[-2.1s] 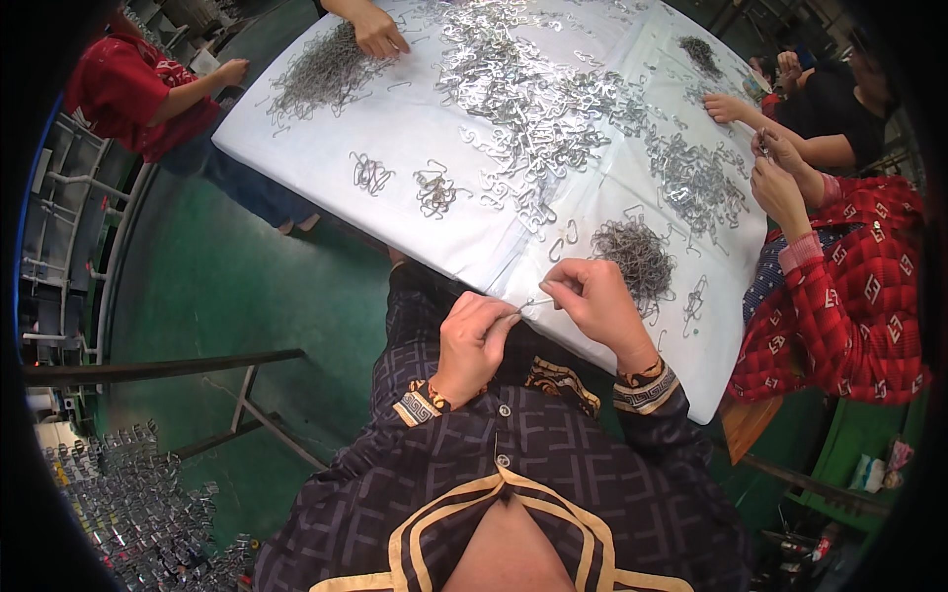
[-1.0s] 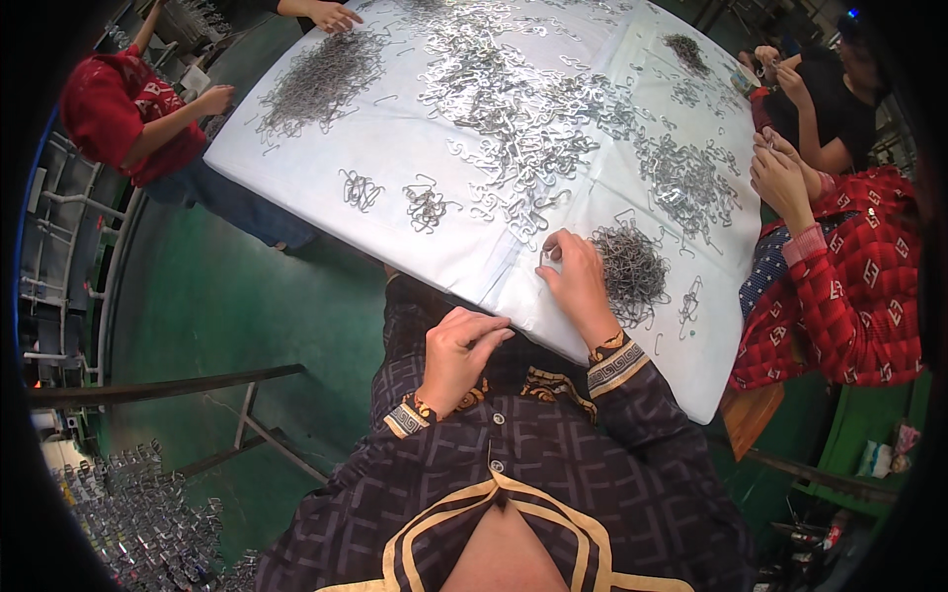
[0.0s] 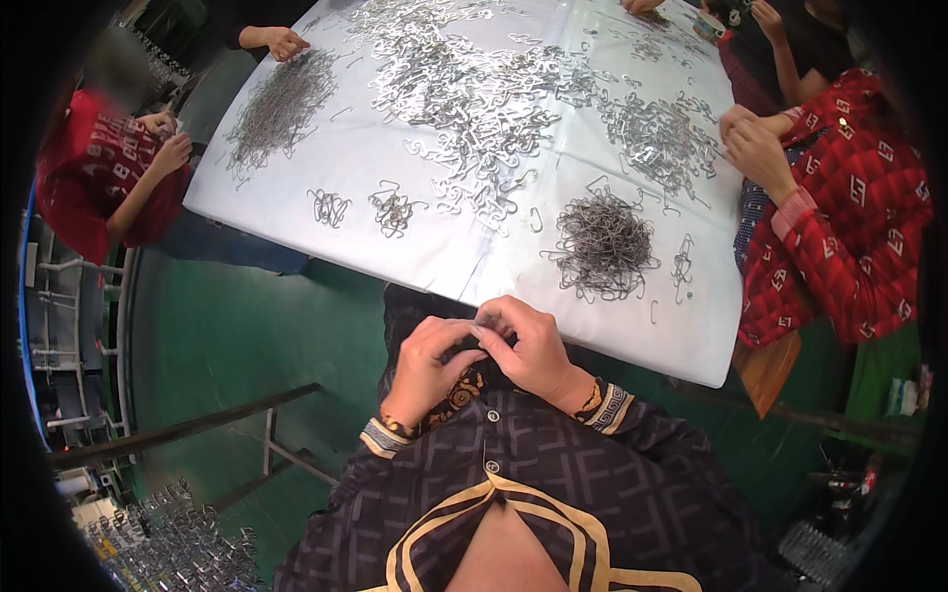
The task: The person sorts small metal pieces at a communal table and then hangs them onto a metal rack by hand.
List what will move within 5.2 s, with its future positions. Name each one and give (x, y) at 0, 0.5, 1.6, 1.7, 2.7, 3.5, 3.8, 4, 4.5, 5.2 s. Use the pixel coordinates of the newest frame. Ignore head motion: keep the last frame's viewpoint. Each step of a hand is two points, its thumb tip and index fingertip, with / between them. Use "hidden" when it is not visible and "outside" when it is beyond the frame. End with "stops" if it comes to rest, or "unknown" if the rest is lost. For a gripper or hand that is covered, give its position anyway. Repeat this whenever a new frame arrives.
small bunch of metal hooks and wire clips: (476, 327) (479, 347) (480, 316) (481, 315) (482, 258) (471, 296) (466, 311) (465, 317) (469, 317) (496, 313)
flat silver hook: (535, 219) (535, 219) (535, 219) (535, 219) (535, 219) (535, 219) (535, 219) (535, 219) (538, 219) (499, 304)
left hand: (475, 348)/(473, 327) (538, 255)/(538, 254) (474, 310)/(469, 309) (476, 312)/(470, 312) (493, 291)/(474, 291) (483, 300)/(475, 295) (464, 315)/(461, 306) (460, 318)/(457, 315) (465, 322)/(459, 319) (493, 325)/(484, 320)
right hand: (476, 329)/(482, 317) (480, 348)/(488, 339) (486, 330)/(492, 318) (486, 330)/(492, 317) (493, 281)/(495, 251) (617, 218)/(620, 200) (637, 221)/(639, 214) (642, 240)/(644, 231) (535, 233)/(544, 229) (512, 315)/(510, 308)

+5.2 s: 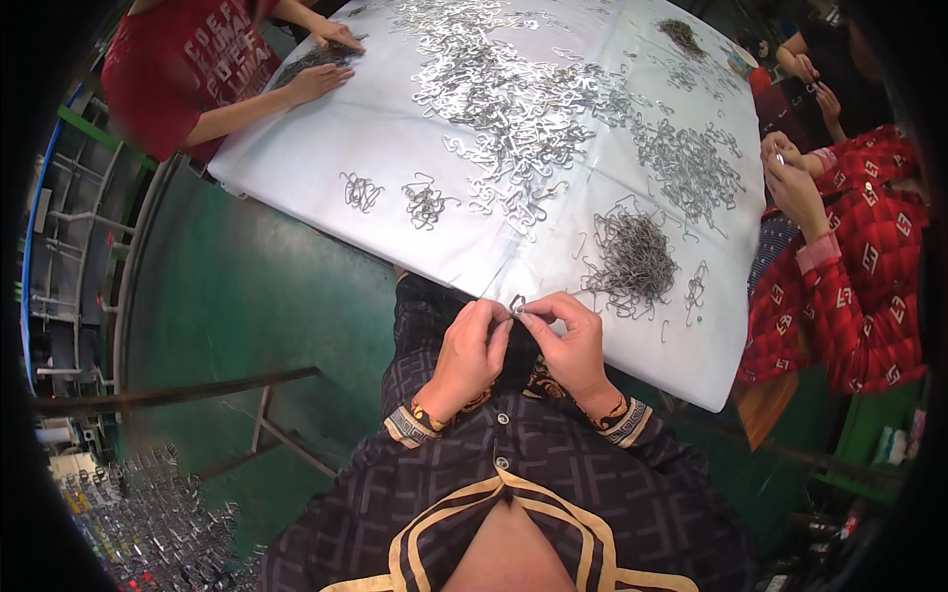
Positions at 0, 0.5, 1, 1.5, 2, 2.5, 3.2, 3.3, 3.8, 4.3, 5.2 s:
small bunch of metal hooks and wire clips: (512, 314) (516, 330) (512, 339) (504, 340) (496, 328) (496, 330) (488, 328) (489, 329) (490, 328) (505, 318) (489, 336)
left hand: (507, 325)/(500, 319) (529, 276)/(532, 269) (568, 251)/(563, 251) (529, 264)/(522, 260) (484, 326)/(480, 321) (486, 329)/(483, 323) (476, 325)/(478, 320) (477, 326)/(479, 321) (476, 327)/(477, 323) (491, 328)/(493, 321) (489, 346)/(490, 335)
right hand: (527, 317)/(526, 311) (525, 341)/(529, 335) (515, 349)/(518, 344) (514, 351)/(517, 345) (509, 340)/(510, 335) (507, 339)/(509, 334) (523, 295)/(527, 281) (525, 267)/(532, 249) (535, 232)/(537, 228) (516, 317)/(525, 310) (490, 339)/(503, 334)

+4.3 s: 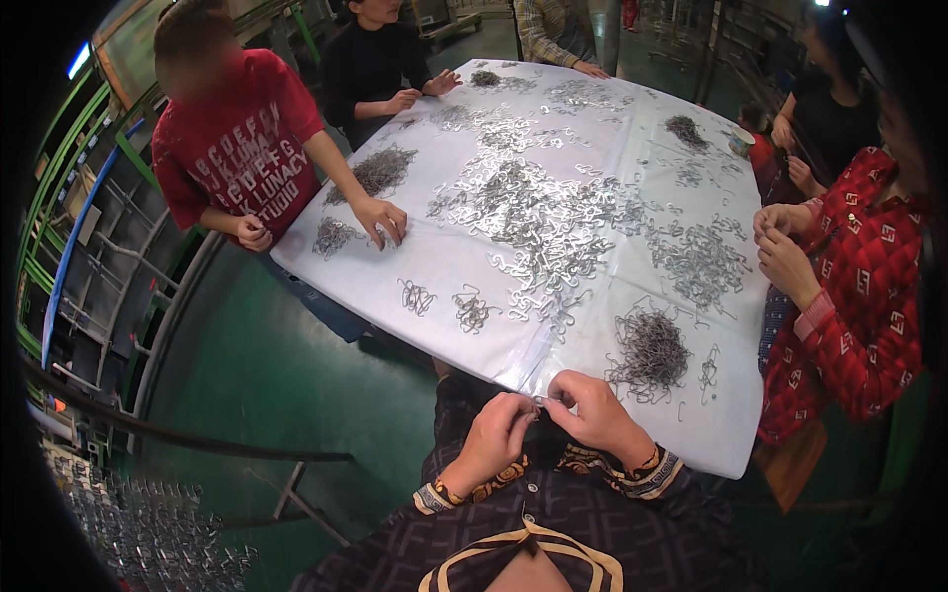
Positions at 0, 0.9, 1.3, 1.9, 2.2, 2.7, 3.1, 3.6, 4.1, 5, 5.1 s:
small bunch of metal hooks and wire clips: (538, 406) (524, 420) (518, 417) (518, 427) (521, 427) (525, 422) (527, 414) stops
left hand: (526, 415)/(527, 408) (523, 430)/(525, 421) (513, 424)/(515, 411) (502, 319)/(485, 284) (479, 300)/(480, 286) (555, 320)/(551, 302) (553, 298)/(552, 286) (529, 249)/(526, 236) (582, 293)/(585, 273) (560, 266)/(552, 256) (556, 276)/(551, 260)
right hand: (547, 403)/(554, 398) (525, 421)/(536, 418) (519, 423)/(527, 416) (519, 431)/(526, 426) (520, 431)/(529, 426) (524, 426)/(533, 420) (524, 420)/(534, 416) stops

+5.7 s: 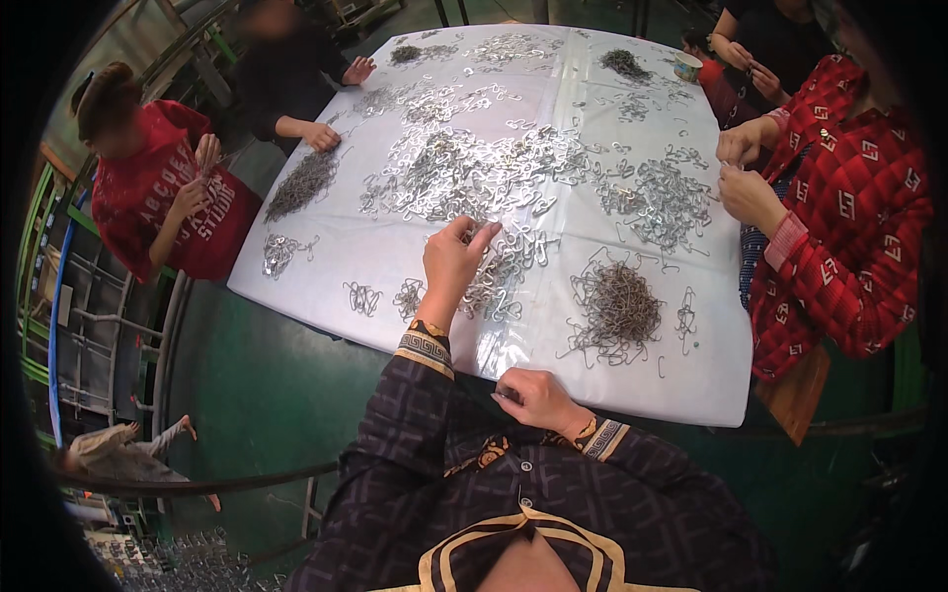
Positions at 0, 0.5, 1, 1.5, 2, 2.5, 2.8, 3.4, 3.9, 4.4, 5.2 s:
left hand: (491, 232)/(474, 233) (504, 245)/(490, 242) (540, 264)/(532, 248) (525, 272)/(519, 272) (562, 327)/(561, 325) (504, 350)/(501, 350) (485, 396)/(484, 393) (488, 404)/(483, 397) (484, 403)/(480, 399) (482, 403)/(477, 401) (504, 399)/(498, 395)
right hand: (498, 399)/(506, 393) (496, 400)/(506, 394) (500, 399)/(507, 392) (495, 400)/(505, 393) (497, 400)/(502, 390) (499, 397)/(507, 389) (495, 397)/(503, 391) (490, 404)/(498, 396) (499, 398)/(502, 383) (522, 312)/(522, 301) (514, 387)/(513, 379)

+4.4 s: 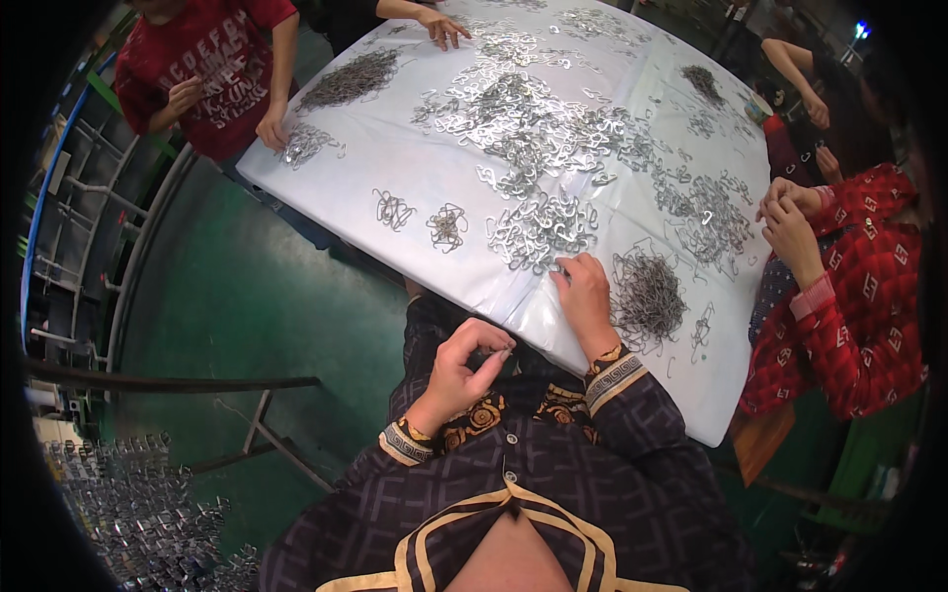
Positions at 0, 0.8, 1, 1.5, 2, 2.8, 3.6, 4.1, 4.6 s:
small bunch of metal hooks and wire clips: (510, 349) (532, 345) (530, 347) (531, 362) (527, 359) (523, 342) (518, 338) (522, 325) (525, 349)
left hand: (502, 352)/(500, 349) (523, 354)/(521, 349) (514, 352)/(517, 340) (586, 327)/(583, 322) (566, 305)/(567, 302) (515, 332)/(520, 328) (509, 339)/(513, 337) (514, 333)/(513, 329) (515, 353)/(520, 343)
right hand: (555, 273)/(559, 262) (542, 345)/(541, 336) (540, 353)/(540, 344) (538, 367)/(540, 360) (534, 367)/(536, 360) (529, 353)/(529, 345) (539, 271)/(547, 262) (536, 322)/(541, 318) (526, 351)/(532, 347)

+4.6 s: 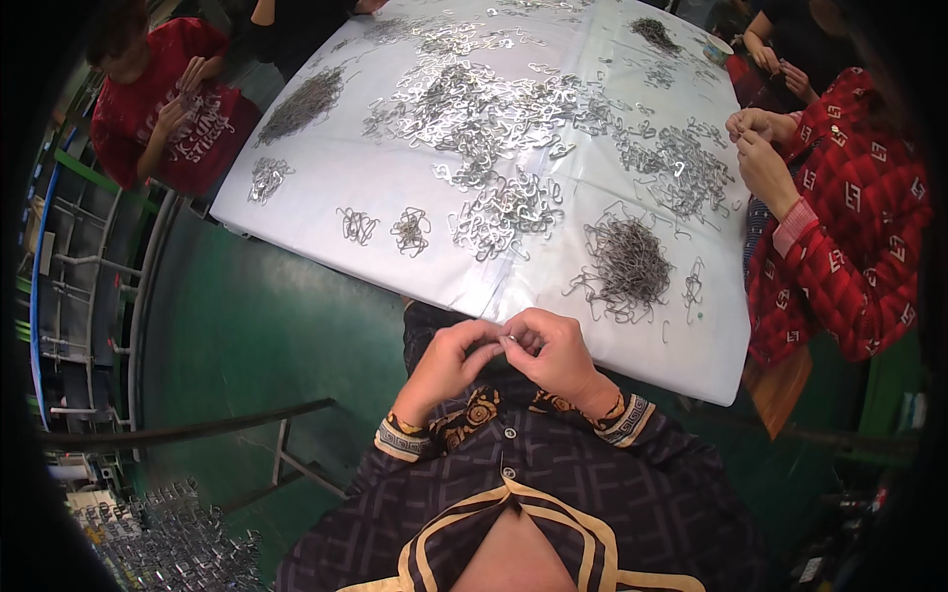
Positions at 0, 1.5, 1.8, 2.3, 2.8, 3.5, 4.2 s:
left hand: (497, 345)/(501, 334) (524, 302)/(524, 298) (497, 336)/(496, 333) (487, 332)/(485, 329) (483, 337)/(484, 333) (494, 337)/(496, 334) (502, 336)/(502, 331)
right hand: (504, 341)/(510, 336) (514, 349)/(525, 345) (507, 345)/(516, 342) (521, 327)/(524, 315) (531, 256)/(535, 252) (540, 276)/(536, 267) (543, 273)/(546, 268)

